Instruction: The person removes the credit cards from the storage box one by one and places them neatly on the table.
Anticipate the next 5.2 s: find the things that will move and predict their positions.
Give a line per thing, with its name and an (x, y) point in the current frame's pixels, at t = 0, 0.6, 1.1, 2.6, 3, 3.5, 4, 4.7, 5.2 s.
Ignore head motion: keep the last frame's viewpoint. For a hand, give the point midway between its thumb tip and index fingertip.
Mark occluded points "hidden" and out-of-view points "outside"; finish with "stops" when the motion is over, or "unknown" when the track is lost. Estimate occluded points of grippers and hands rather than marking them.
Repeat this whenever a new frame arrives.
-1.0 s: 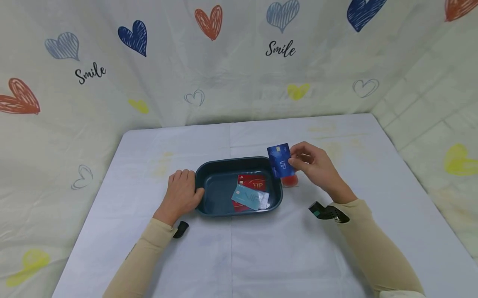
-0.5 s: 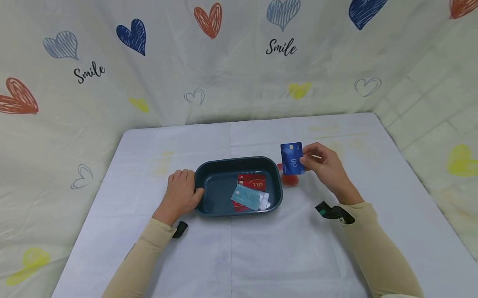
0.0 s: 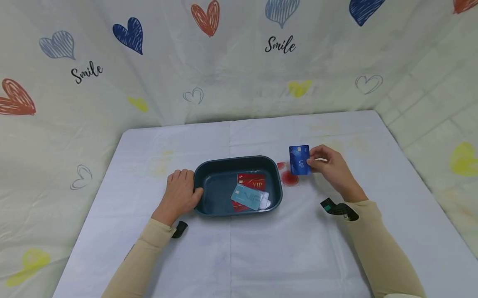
dark blue VIP card: (300, 160) (305, 167) (306, 170) (303, 173) stops
right hand: (315, 157) (320, 163) (319, 168) (308, 158) (293, 158) (272, 169) (256, 181) (245, 191) (246, 196)

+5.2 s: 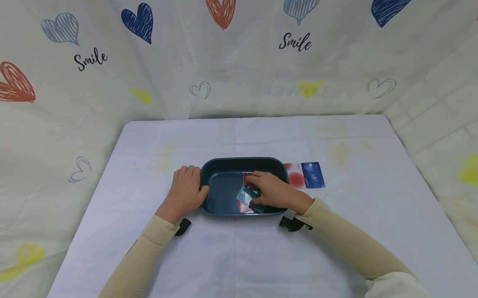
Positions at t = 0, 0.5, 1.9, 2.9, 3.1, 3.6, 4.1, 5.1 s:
right hand: (253, 197) (254, 197) (257, 194) (257, 195) (258, 195) (260, 195) (263, 195) (264, 192)

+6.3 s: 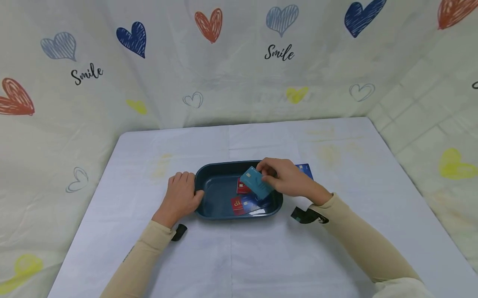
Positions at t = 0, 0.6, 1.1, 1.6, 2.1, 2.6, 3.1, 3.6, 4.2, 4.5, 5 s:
teal VIP card: (256, 182) (274, 172) (292, 164) (305, 160) (314, 158) (319, 159) (323, 162) (325, 167) (324, 170) (323, 173) (317, 174)
right hand: (266, 176) (284, 168) (302, 161) (316, 157) (325, 155) (329, 156) (333, 159) (335, 164) (334, 169) (336, 169) (333, 165)

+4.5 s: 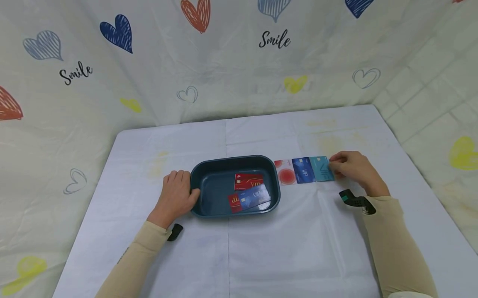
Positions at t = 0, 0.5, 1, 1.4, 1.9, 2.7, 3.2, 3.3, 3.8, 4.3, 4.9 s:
right hand: (337, 163) (335, 159) (316, 157) (301, 160) (279, 169) (254, 187) (248, 192) (248, 193) (250, 196) (251, 195) (251, 200)

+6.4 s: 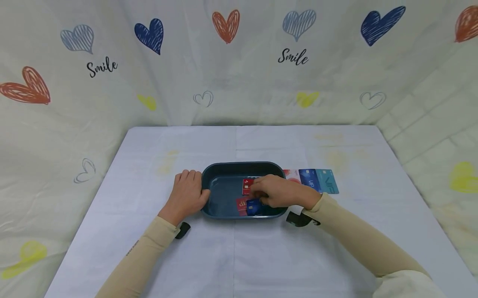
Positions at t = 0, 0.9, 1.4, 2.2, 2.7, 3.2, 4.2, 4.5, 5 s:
dark blue VIP card: (258, 206) (259, 202) (259, 197) (268, 185) (282, 177) (298, 171) (320, 169) (323, 170) (331, 173)
right hand: (261, 200) (265, 199) (268, 195) (280, 183) (297, 174) (313, 168) (334, 165) (338, 166) (346, 169)

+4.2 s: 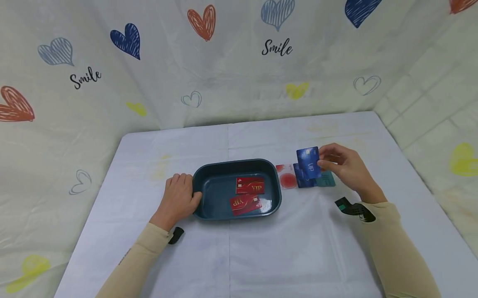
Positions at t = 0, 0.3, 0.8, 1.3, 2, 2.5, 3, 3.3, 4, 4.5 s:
dark blue VIP card: (309, 163) (314, 164) (323, 166) (331, 166) (341, 168) (342, 171) (341, 173) (341, 173) (341, 173) hidden
right hand: (325, 158) (329, 159) (339, 161) (347, 162) (356, 163) (356, 165) (357, 165) (356, 163) (335, 159) (318, 161)

